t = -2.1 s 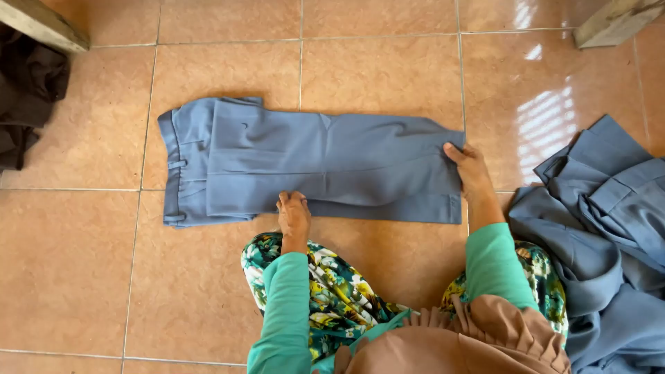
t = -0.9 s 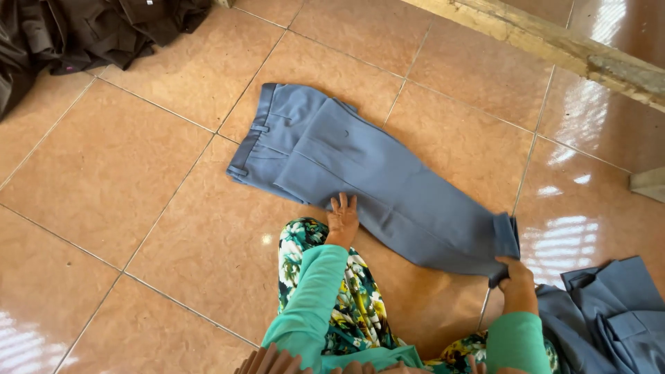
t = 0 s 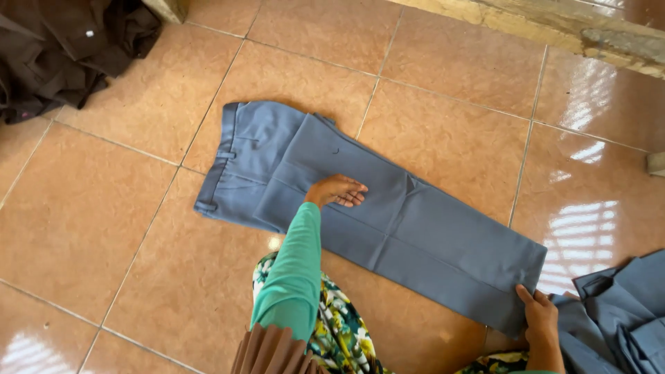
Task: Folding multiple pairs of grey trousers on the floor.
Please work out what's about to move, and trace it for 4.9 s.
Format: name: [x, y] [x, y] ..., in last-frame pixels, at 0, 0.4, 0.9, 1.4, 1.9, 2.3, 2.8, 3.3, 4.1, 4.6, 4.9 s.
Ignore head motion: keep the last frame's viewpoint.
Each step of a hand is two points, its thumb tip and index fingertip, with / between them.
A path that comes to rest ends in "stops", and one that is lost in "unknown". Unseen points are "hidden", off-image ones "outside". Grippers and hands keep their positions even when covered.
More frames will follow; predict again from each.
grey trousers: [364, 208] [363, 216] [365, 214] [362, 213] [366, 214] [415, 224] [354, 202] [355, 203] [355, 203] [366, 217] [389, 225]
left hand: [361, 187]/[363, 192] [315, 63]/[313, 33] [364, 167]/[367, 155] [358, 155]/[354, 156] [382, 191]/[377, 168] [484, 269]/[478, 248] [370, 205]/[372, 212] [411, 221]/[414, 203] [387, 209]/[384, 189] [381, 250]/[374, 230] [414, 290]/[418, 268]
right hand: [522, 289]/[526, 291] [519, 297]/[521, 303] [514, 296]/[516, 301] [510, 293]/[513, 299] [535, 280]/[531, 274] [634, 277]/[640, 249] [411, 219]/[419, 205] [418, 216]/[422, 200] [478, 243]/[496, 230] [511, 283]/[510, 280] [484, 221]/[484, 212]

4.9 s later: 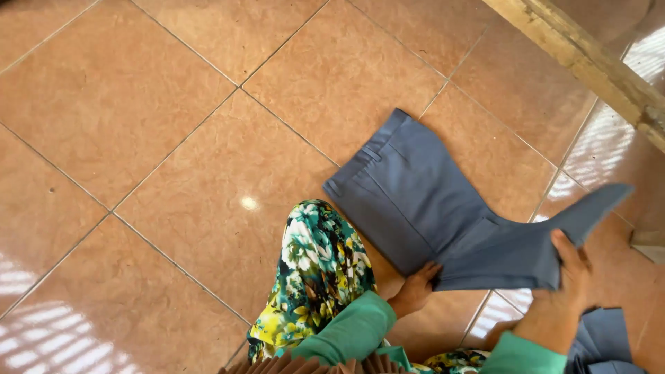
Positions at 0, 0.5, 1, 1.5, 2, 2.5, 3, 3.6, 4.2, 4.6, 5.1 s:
grey trousers: [447, 216] [418, 206] [424, 207] [409, 213] [411, 139] [406, 163] [427, 188] [318, 132] [238, 174] [237, 182] [241, 174]
left hand: [430, 284]/[440, 266] [415, 301]/[415, 304] [357, 194]/[349, 182] [376, 218]/[376, 212] [458, 126]/[441, 107] [385, 178]/[365, 192] [386, 188]/[375, 182] [256, 119]/[240, 113] [166, 203]/[147, 202] [174, 208]/[134, 202] [288, 229]/[264, 204]
right hand: [556, 239]/[555, 232] [400, 239]/[413, 220] [375, 264]/[406, 239] [425, 285]/[433, 258] [430, 211]/[431, 212] [424, 232]/[424, 229] [456, 218]/[462, 228] [365, 150]/[376, 144] [272, 219]/[270, 200] [300, 193]/[301, 186] [320, 159]/[327, 152]

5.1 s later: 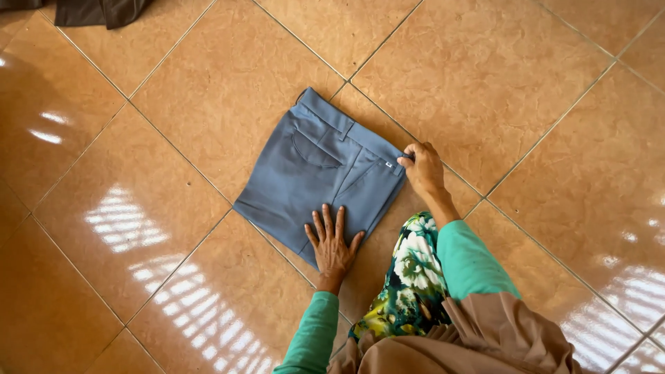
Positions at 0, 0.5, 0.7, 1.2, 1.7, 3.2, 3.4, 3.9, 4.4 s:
grey trousers: [320, 175] [332, 188] stops
left hand: [364, 233]/[342, 207] [354, 196]/[334, 175] [354, 177]/[335, 159] [436, 182]/[420, 156] [574, 255]/[579, 225] outside outside/[636, 296] outside outside
right hand: [400, 163]/[408, 156] [390, 176]/[400, 148] [383, 186]/[392, 158] [455, 201]/[477, 177] [596, 287]/[640, 281] outside outside outside outside

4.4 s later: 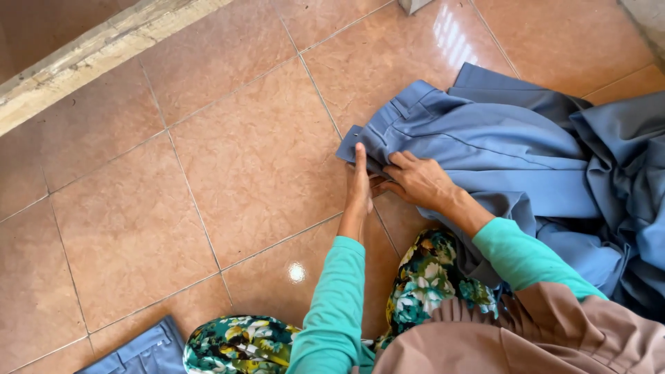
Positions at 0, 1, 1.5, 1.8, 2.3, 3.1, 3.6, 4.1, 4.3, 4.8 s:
grey trousers: [483, 151] [413, 162] [318, 181] [262, 209] [232, 223] [208, 249] [211, 259] [150, 271] [181, 264] [219, 265]
left hand: [360, 142]/[353, 155] [299, 169]/[307, 177] [212, 233]/[213, 242] [152, 290]/[158, 298] [157, 289]/[108, 300] [159, 295]/[159, 279] [206, 306]/[208, 289] [99, 305]/[99, 290] [112, 319]/[117, 311] [226, 298]/[229, 288]
right hand: [386, 182]/[391, 170] [434, 202]/[445, 192] [303, 222]/[303, 218] [248, 257]/[248, 252] [287, 235]/[289, 229] [319, 238]/[320, 242] [317, 258]/[307, 253] [314, 196]/[315, 198] [314, 227]/[320, 230] [368, 222]/[373, 210]

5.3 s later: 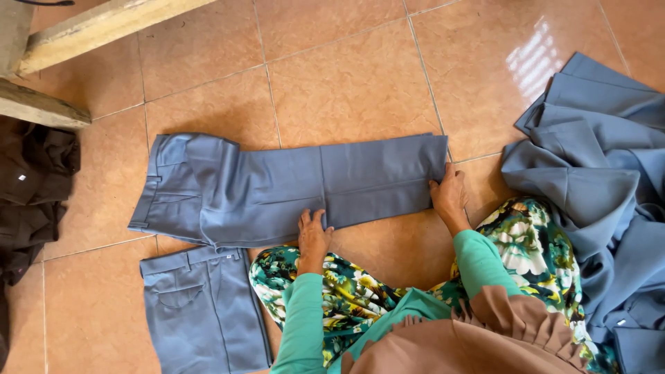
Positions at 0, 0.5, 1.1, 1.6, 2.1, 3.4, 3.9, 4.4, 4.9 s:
grey trousers: [291, 190] [292, 191] [286, 195] [292, 195] [321, 189] [358, 186] [335, 184] [337, 183] [345, 183]
left hand: [331, 228]/[323, 211] [309, 197]/[327, 200] [288, 216]/[292, 230] [297, 220]/[290, 237] [305, 219]/[312, 227] [407, 220]/[397, 200] [463, 246]/[462, 229] [349, 211]/[342, 202] [348, 216]/[350, 210]
right hand: [431, 181]/[445, 167] [396, 134]/[414, 89] [425, 177]/[436, 155] [420, 182]/[440, 171] [470, 171]/[475, 160] [526, 160]/[531, 145] [362, 174]/[372, 152] [433, 194]/[441, 175] [438, 195]/[443, 175]

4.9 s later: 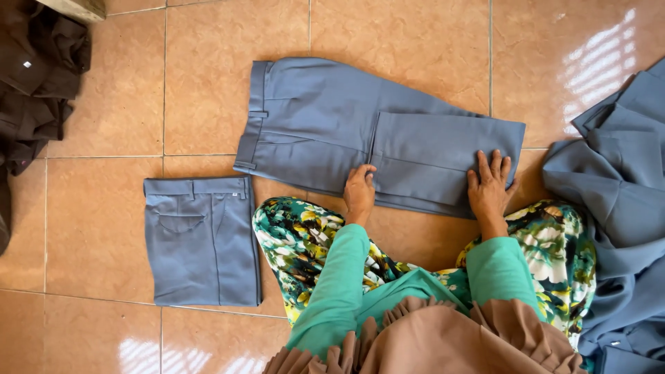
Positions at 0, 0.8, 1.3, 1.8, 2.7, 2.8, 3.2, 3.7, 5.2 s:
grey trousers: [374, 140] [377, 143] [386, 145] [384, 141] [421, 143] [414, 145] [405, 148] [399, 149] [387, 133]
left hand: [370, 176]/[374, 171] [367, 176]/[367, 167] [258, 170]/[249, 163] [296, 155]/[274, 139] [343, 147]/[362, 152] [346, 155]/[351, 159] [351, 178]/[331, 167] [359, 179]/[344, 177] [411, 184]/[406, 184]
right hand: [472, 172]/[484, 152] [501, 170]/[511, 170] [507, 173]/[517, 172] [503, 176]/[514, 168] [389, 172]/[395, 137] [396, 171]/[403, 145] [415, 208]/[427, 173] [416, 216]/[423, 169] [431, 211]/[436, 210]

